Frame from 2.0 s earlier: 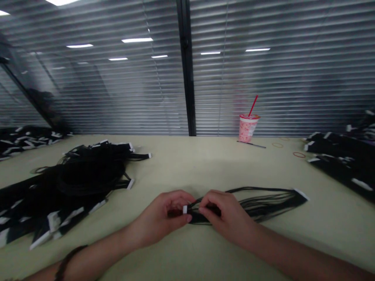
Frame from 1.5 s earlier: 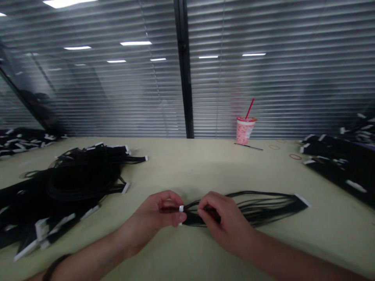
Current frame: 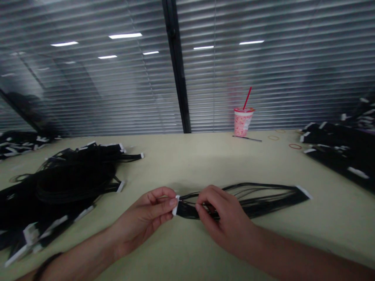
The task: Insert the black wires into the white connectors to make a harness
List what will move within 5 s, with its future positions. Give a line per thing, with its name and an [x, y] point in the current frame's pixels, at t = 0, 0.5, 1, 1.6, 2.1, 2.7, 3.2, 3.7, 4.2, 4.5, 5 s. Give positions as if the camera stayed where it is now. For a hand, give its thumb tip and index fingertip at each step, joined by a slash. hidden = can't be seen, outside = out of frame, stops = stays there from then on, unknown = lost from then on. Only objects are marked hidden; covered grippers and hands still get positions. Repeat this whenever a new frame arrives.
left hand: [176, 203]/[175, 199] [176, 204]/[175, 199] [177, 205]/[175, 202] [177, 205]/[174, 202] [179, 209]/[174, 207] [179, 209]/[176, 205] [179, 212]/[178, 207] [182, 219]/[181, 208] [182, 216]/[181, 208] [182, 215]/[180, 208] [181, 209]/[180, 203]
right hand: [202, 209]/[199, 211] [201, 211]/[198, 215] [200, 211]/[197, 215] [200, 213]/[197, 217] [199, 216]/[195, 221] [199, 213]/[197, 217] [195, 216]/[190, 218] [196, 216]/[192, 218] [199, 212]/[191, 214] [194, 212]/[189, 217] [195, 205]/[190, 212]

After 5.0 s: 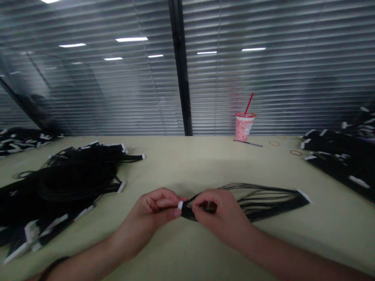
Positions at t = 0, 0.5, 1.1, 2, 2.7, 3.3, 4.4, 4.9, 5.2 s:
black wire harness with white connectors: [247, 204] [246, 204] [246, 207] [260, 224] [263, 227] [266, 231] [202, 183] [200, 208] [198, 223]
left hand: [182, 212]/[181, 206] [179, 212]/[176, 205] [178, 222]/[174, 211] [180, 221]/[178, 211] [183, 226]/[180, 217] [185, 228]/[183, 219] [151, 173]/[135, 176] unknown
right hand: [196, 209]/[191, 215] [198, 212]/[192, 218] [197, 217]/[197, 227] [198, 219]/[201, 231] [196, 225]/[197, 235] [197, 226]/[195, 234] [204, 220]/[192, 210] [232, 164]/[230, 165] [221, 177]/[219, 167]

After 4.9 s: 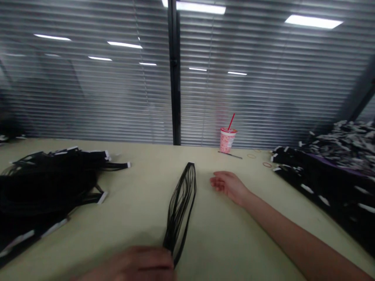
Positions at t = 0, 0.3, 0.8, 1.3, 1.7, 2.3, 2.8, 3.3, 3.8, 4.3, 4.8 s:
black wire harness with white connectors: [186, 215] [184, 231] [179, 260] [174, 252] outside [176, 253] [192, 238] [194, 228] stops
right hand: [216, 174]/[214, 175] [206, 186]/[205, 177] [207, 191]/[207, 186] [207, 182]/[205, 179] [181, 222]/[174, 217] [200, 194]/[199, 189] [210, 188]/[210, 191] [212, 187]/[211, 192] stops

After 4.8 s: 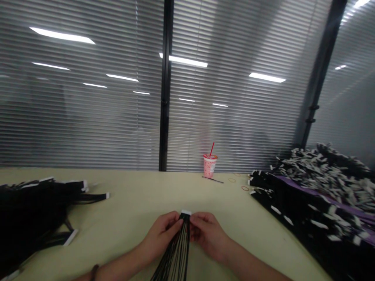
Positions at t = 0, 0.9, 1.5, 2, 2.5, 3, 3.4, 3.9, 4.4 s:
black wire harness with white connectors: [173, 265] [172, 272] [168, 280] outside outside [176, 274] outside outside outside
left hand: [184, 219]/[184, 229] [187, 227]/[185, 236] [185, 230]/[181, 239] [186, 229]/[182, 238] [185, 231]/[183, 239] [186, 230]/[182, 239] [186, 231]/[183, 239] [185, 228]/[181, 236] [189, 234]/[188, 232]
right hand: [191, 218]/[190, 223] [189, 223]/[192, 229] [189, 228]/[190, 234] [190, 230]/[190, 232] [190, 229]/[193, 235] [191, 226]/[194, 229] stops

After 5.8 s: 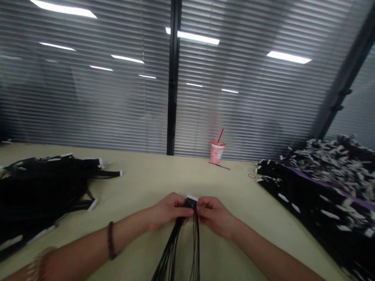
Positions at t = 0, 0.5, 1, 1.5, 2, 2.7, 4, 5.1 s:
black wire harness with white connectors: [180, 254] [181, 252] [183, 251] [183, 257] [184, 255] [188, 251] stops
left hand: [194, 212]/[194, 218] [196, 218]/[197, 220] [192, 201]/[191, 210] [192, 202]/[194, 209] [192, 203]/[193, 211] [192, 205]/[188, 216] [193, 206]/[191, 219] [192, 204]/[191, 215]

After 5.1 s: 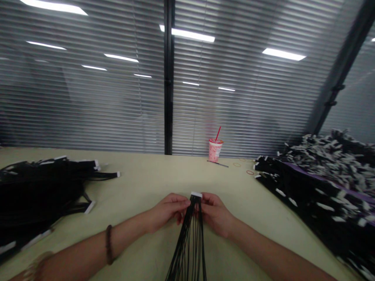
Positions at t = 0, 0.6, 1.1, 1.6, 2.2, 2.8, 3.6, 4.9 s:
black wire harness with white connectors: [189, 252] [189, 247] [191, 246] [194, 235] [196, 217] [190, 227] [193, 244] [193, 248]
right hand: [194, 207]/[194, 204] [193, 204]/[192, 205] [196, 200]/[192, 204] [194, 200]/[192, 203] [194, 199]/[192, 199] [197, 198]/[195, 195] [198, 200]/[194, 201] [199, 200]/[197, 204]

